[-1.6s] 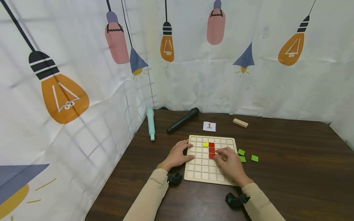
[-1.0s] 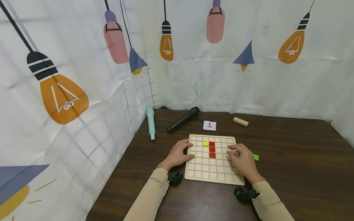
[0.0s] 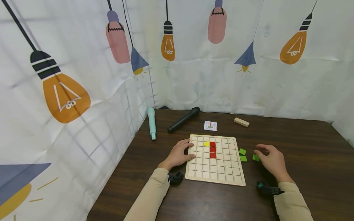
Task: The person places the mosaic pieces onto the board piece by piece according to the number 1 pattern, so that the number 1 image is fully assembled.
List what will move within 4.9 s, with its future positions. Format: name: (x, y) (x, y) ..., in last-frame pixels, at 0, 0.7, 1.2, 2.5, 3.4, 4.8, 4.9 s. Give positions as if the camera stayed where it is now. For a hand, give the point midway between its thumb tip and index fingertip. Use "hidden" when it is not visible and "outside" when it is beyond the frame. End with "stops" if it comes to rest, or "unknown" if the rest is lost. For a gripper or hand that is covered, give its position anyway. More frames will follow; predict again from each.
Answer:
green square mosaic tile: (256, 158) (255, 157) (256, 158) (246, 154) (234, 152) (213, 161) (212, 161)
right hand: (253, 150) (253, 156) (253, 159) (244, 156) (230, 155) (207, 163) (207, 163)

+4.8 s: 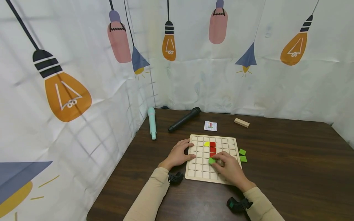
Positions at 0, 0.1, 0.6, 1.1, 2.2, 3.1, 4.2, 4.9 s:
right hand: (207, 163) (207, 163) (203, 162) (202, 162) (201, 163) (212, 157) (240, 149) (240, 152)

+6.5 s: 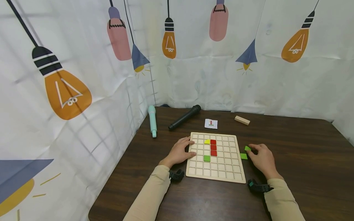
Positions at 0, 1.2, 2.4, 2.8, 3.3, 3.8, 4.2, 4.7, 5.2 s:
green square mosaic tile: (248, 149) (235, 148) (217, 157) (214, 158) stops
right hand: (245, 150) (231, 149) (211, 160) (209, 161) (209, 161) (209, 161) (209, 161) (214, 157) (225, 153)

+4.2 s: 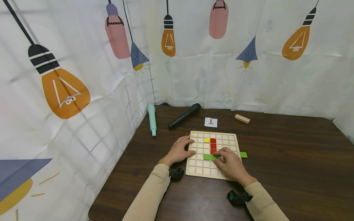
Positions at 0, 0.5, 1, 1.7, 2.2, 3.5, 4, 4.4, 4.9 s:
green square mosaic tile: (243, 155) (243, 155) (243, 155) (243, 155) (242, 155) (243, 151) (237, 151) (233, 152) (231, 153)
right hand: (208, 160) (213, 156) (225, 151) (236, 148) (239, 152) (239, 153) (233, 153) (229, 154) (226, 156)

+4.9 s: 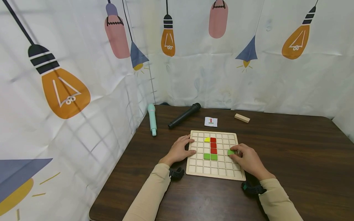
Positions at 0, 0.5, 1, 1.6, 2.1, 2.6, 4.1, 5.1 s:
green square mosaic tile: (231, 152) (228, 153) (227, 154) (223, 157) stops
right hand: (226, 155) (224, 156) (221, 156) (217, 159) (217, 159) (216, 159) (226, 153) (234, 150)

